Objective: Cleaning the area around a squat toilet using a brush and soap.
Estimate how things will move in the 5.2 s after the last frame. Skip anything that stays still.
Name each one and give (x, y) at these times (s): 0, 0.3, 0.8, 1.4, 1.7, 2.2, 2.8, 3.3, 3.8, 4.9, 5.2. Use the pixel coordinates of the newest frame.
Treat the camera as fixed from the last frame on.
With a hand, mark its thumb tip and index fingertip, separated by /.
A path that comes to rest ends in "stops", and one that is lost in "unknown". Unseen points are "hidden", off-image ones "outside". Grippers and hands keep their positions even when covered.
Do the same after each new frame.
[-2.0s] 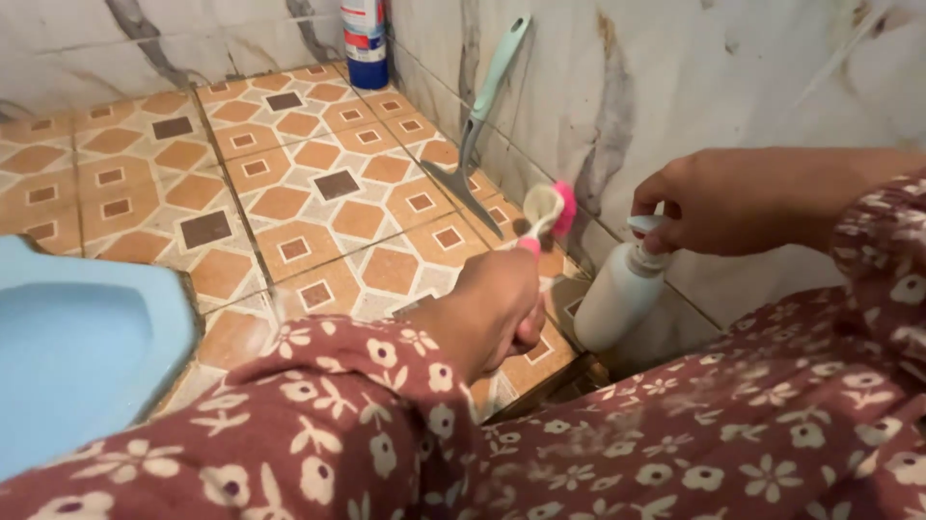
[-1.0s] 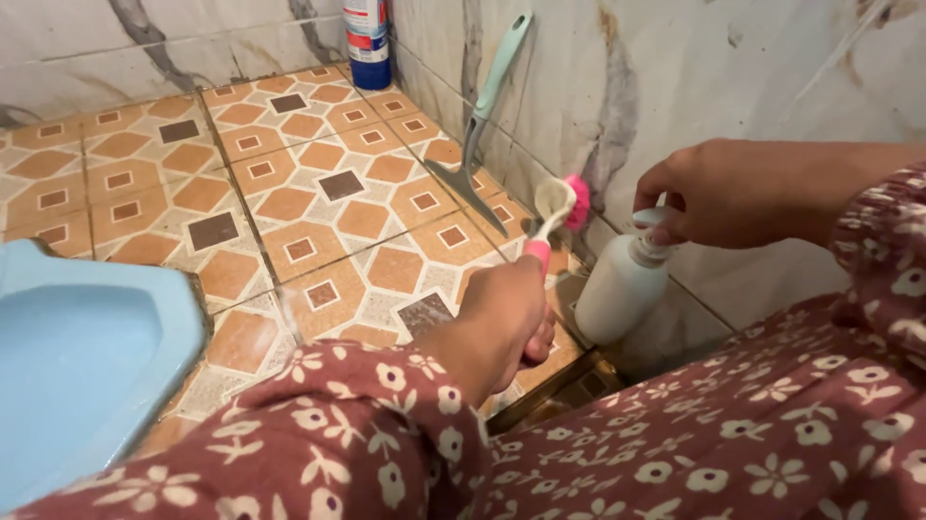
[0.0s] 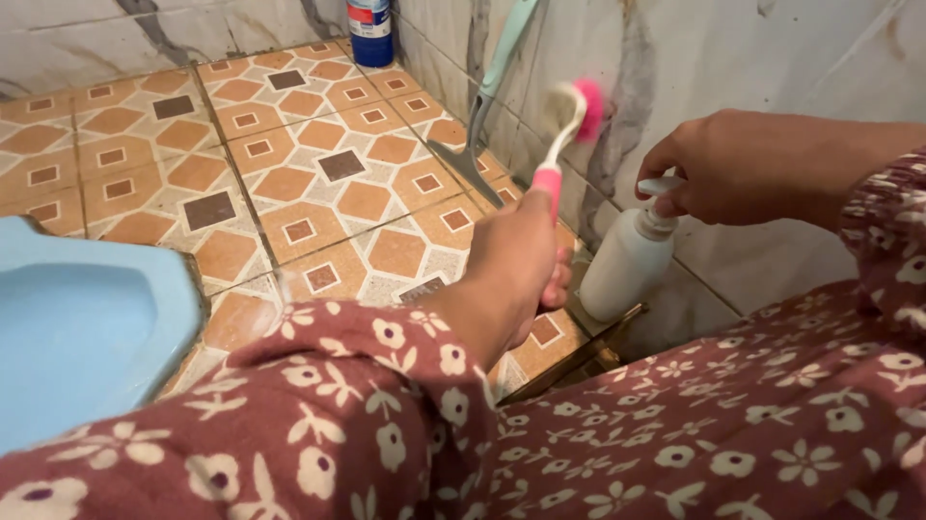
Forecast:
pink and white scrub brush: (558, 146) (556, 197) (554, 196) (563, 160) (554, 169) (554, 168) (546, 161) (547, 170) (552, 179) (548, 151) (552, 129)
left hand: (544, 195)/(553, 219) (544, 229)/(548, 261) (541, 226)/(550, 263) (550, 208)/(563, 241) (535, 213)/(558, 235) (536, 207)/(549, 242) (530, 206)/(537, 236) (529, 211)/(527, 233) (530, 208)/(544, 247) (526, 189)/(535, 230) (533, 167)/(539, 197)
right hand: (662, 212)/(650, 190) (666, 211)/(645, 189) (666, 209)/(637, 193) (661, 216)/(633, 198) (657, 217)/(631, 197) (654, 217)/(627, 194) (643, 211)/(606, 195) (691, 212)/(604, 176) (676, 244)/(602, 160) (639, 265)/(571, 199) (632, 263)/(564, 192)

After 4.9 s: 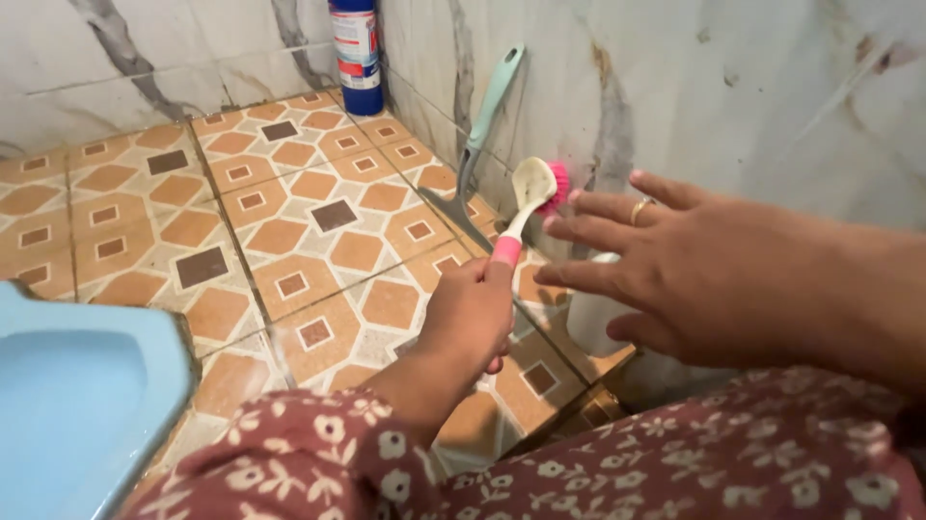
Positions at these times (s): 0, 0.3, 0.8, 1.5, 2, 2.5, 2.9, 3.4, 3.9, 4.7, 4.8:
pink and white scrub brush: (522, 217) (525, 196) (517, 197) (501, 193) (491, 181) (499, 227) (514, 244) (522, 227) (530, 218) (540, 225) (535, 238)
left hand: (502, 254)/(514, 292) (508, 233)/(517, 258) (501, 234)/(513, 281) (494, 221)/(505, 257) (484, 205)/(496, 246) (491, 245)/(497, 289) (503, 270)/(508, 311) (512, 253)/(532, 291) (518, 255)/(533, 291) (523, 264)/(532, 304) (518, 271)/(528, 310)
right hand: (613, 333)/(543, 271) (608, 328)/(537, 260) (615, 302)/(546, 219) (618, 311)/(566, 235) (617, 323)/(566, 248) (613, 321)/(564, 247) (612, 313)/(567, 240) (618, 317)/(573, 245) (627, 320)/(575, 251) (638, 309)/(596, 256) (638, 307)/(610, 253)

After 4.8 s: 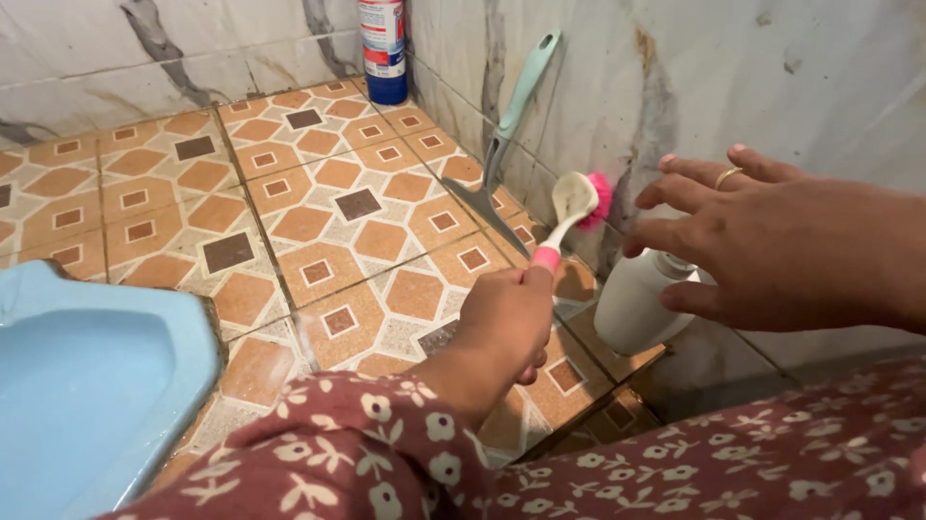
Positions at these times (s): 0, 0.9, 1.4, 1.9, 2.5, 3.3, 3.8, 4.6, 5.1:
pink and white scrub brush: (563, 228) (538, 278) (542, 278) (538, 274) (472, 288) (427, 258) (418, 258) (437, 263) (421, 260)
white soap pump bottle: (639, 299) (639, 299) (639, 299) (639, 299) (639, 299) (637, 303) (614, 292) (627, 276) (612, 281)
left hand: (544, 262)/(554, 302) (520, 298)/(503, 318) (512, 307)/(510, 311) (519, 294)/(515, 303) (438, 295)/(409, 301) (405, 274)/(384, 284) (400, 275)/(378, 284) (417, 276)/(384, 290) (399, 278)/(378, 287)
right hand: (671, 300)/(640, 244) (650, 307)/(598, 233) (646, 310)/(608, 240) (651, 305)/(615, 237) (660, 296)/(613, 247) (670, 268)/(646, 259) (675, 251)/(637, 247) (663, 245)/(634, 214) (655, 238)/(628, 220)

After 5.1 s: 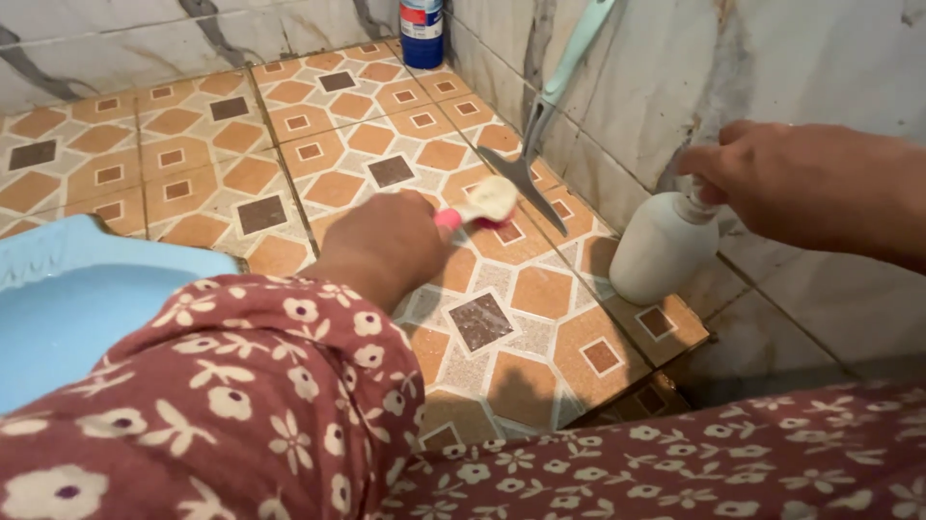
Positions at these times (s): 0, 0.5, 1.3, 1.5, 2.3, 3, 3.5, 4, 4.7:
pink and white scrub brush: (470, 211) (474, 204) (480, 195) (474, 195) (474, 183) (475, 181) (466, 185) (460, 183) (441, 173)
white soap pump bottle: (664, 247) (654, 227) stops
gray squeegee with mint handle: (546, 103) (546, 103) (546, 103) (546, 103) (546, 103) (558, 81) (579, 86) (584, 104) (552, 112)
left hand: (449, 227)/(425, 237) (456, 223)/(428, 231) (461, 211)/(452, 230) (448, 219)/(442, 230) (458, 212)/(441, 221) (463, 209)/(445, 223) (455, 219)/(433, 228) (447, 215)/(418, 213) (424, 200)/(414, 208)
right hand: (726, 196)/(696, 178) (684, 198)/(695, 162) (603, 142)/(594, 94) (594, 109)/(582, 57) (605, 97)/(557, 44) (620, 57)/(579, 40) (639, 58)/(633, 54) (653, 99)/(638, 82) (602, 111)/(610, 113)

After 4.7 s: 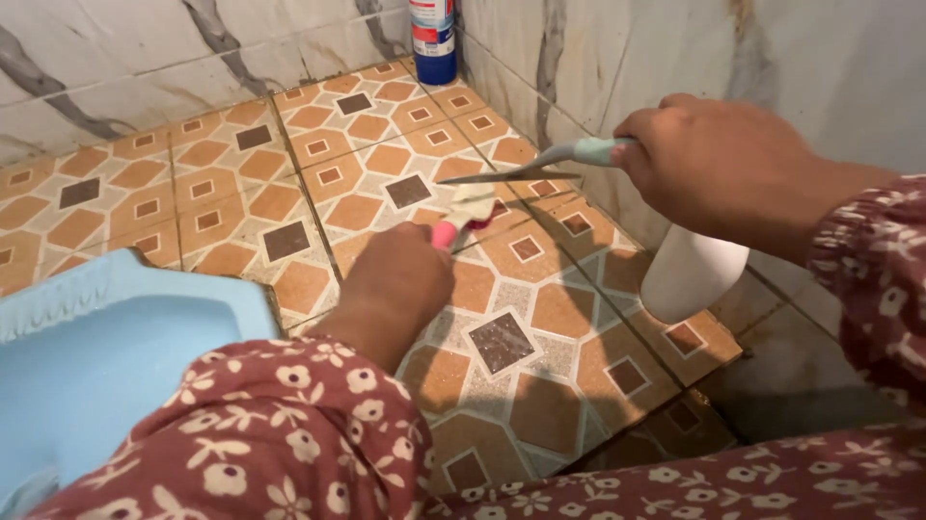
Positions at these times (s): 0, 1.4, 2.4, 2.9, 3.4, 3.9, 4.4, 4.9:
pink and white scrub brush: (457, 218) (378, 222) (436, 225) (392, 217) (382, 215) (414, 204) (457, 194) (511, 154)
gray squeegee with mint handle: (572, 152) (534, 231) (521, 223) (542, 223) (511, 232) (520, 236) (520, 233) (529, 235)
left hand: (441, 248)/(431, 253) (358, 250)/(352, 261) (417, 250)/(408, 246) (363, 254)/(359, 237) (361, 254)/(353, 242) (406, 238)/(391, 243) (429, 232)/(435, 227) (498, 184)/(501, 196)
right hand: (625, 153)/(634, 152) (588, 234)/(574, 223) (566, 232)/(578, 219) (603, 228)/(582, 207) (570, 251)/(563, 229) (568, 255)/(553, 231) (573, 260)/(552, 228) (574, 270)/(558, 234)

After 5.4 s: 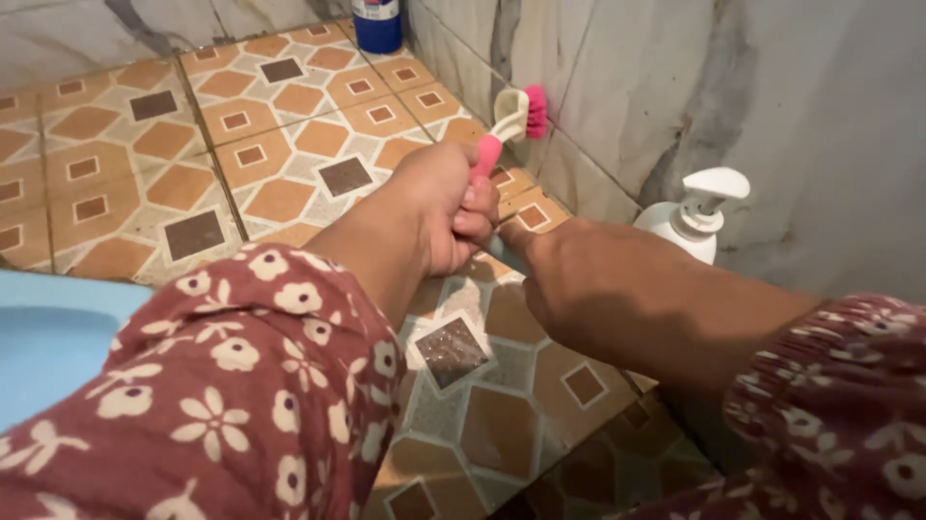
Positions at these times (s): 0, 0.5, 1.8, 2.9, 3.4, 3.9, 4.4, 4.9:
pink and white scrub brush: (502, 130) (496, 130) (506, 179) (502, 159) (357, 164) (332, 194) (406, 223) (414, 220)
gray squeegee with mint handle: (501, 246) (509, 242) (504, 244) (509, 249) (491, 220) (513, 152) (534, 140) (525, 131)
left hand: (479, 156)/(477, 170) (469, 167)/(468, 184) (462, 195)/(453, 218) (469, 190)/(466, 207) (348, 175)/(317, 204) (314, 225)/(286, 236) (387, 235)/(363, 264) (396, 228)/(370, 268)
right hand: (542, 285)/(526, 245) (558, 264)/(542, 241) (548, 282)/(538, 247) (552, 281)/(539, 242) (547, 250)/(557, 225) (595, 127)/(577, 121) (599, 103)/(572, 88) (584, 88)/(554, 82)

